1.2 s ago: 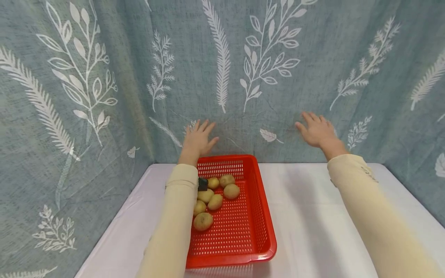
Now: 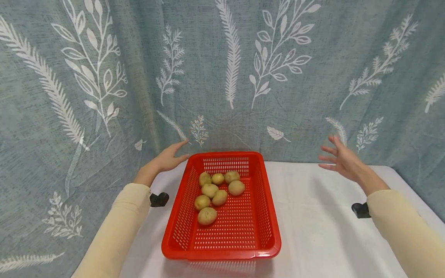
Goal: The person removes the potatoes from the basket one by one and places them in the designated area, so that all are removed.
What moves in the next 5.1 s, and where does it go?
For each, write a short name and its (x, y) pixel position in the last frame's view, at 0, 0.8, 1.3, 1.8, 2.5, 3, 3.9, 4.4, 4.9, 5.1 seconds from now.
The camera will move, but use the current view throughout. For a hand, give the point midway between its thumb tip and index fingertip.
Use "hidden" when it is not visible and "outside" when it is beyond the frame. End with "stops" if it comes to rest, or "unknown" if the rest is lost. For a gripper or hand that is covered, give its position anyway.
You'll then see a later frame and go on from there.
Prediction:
left hand: (182, 148) (188, 173) stops
right hand: (319, 135) (316, 147) (310, 147) (299, 144) (261, 131) (235, 136) (228, 150) (236, 153) (234, 167) (227, 173)

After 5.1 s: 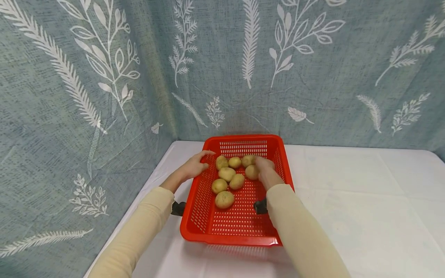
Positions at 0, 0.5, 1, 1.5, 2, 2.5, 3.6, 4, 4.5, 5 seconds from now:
yellow-brown potato: (252, 172) (249, 173) (250, 173) (255, 168) (254, 148) (263, 135) (307, 151) (311, 166) (313, 172) (316, 171)
right hand: (244, 159) (238, 168) (240, 169) (244, 163) (243, 145) (252, 130) (294, 145) (298, 162) (298, 168) (309, 166)

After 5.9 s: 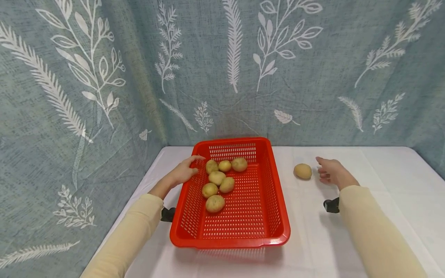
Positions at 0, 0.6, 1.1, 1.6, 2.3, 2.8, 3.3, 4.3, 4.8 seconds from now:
right hand: (308, 161) (314, 152) (312, 138) (300, 128) (270, 124) (251, 129) (238, 136) (245, 143) (238, 153)

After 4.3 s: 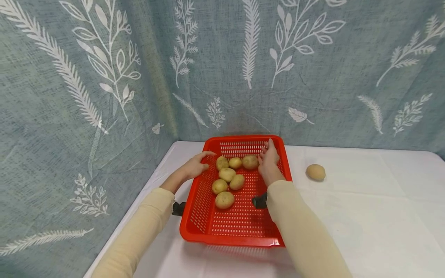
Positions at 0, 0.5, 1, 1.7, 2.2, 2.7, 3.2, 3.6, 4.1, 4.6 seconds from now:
yellow-brown potato: (250, 162) (250, 162) (250, 163) (250, 163) (253, 153) (251, 148) (260, 141) (276, 136) (303, 135) (330, 142)
right hand: (257, 141) (250, 151) (241, 158) (239, 157) (242, 148) (240, 143) (248, 136) (264, 130) (291, 129) (317, 136)

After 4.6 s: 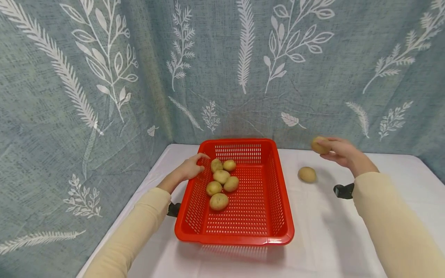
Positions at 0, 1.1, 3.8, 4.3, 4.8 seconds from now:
yellow-brown potato: (321, 145) hidden (330, 177) stops

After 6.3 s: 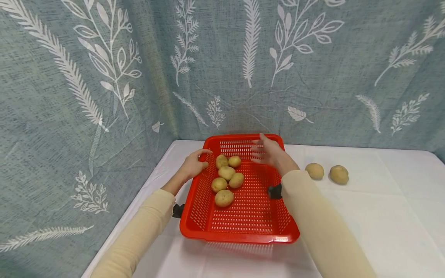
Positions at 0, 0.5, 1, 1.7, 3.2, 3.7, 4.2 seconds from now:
right hand: (246, 137) (241, 144) (235, 152) (225, 169) (223, 179) (224, 185) (222, 178)

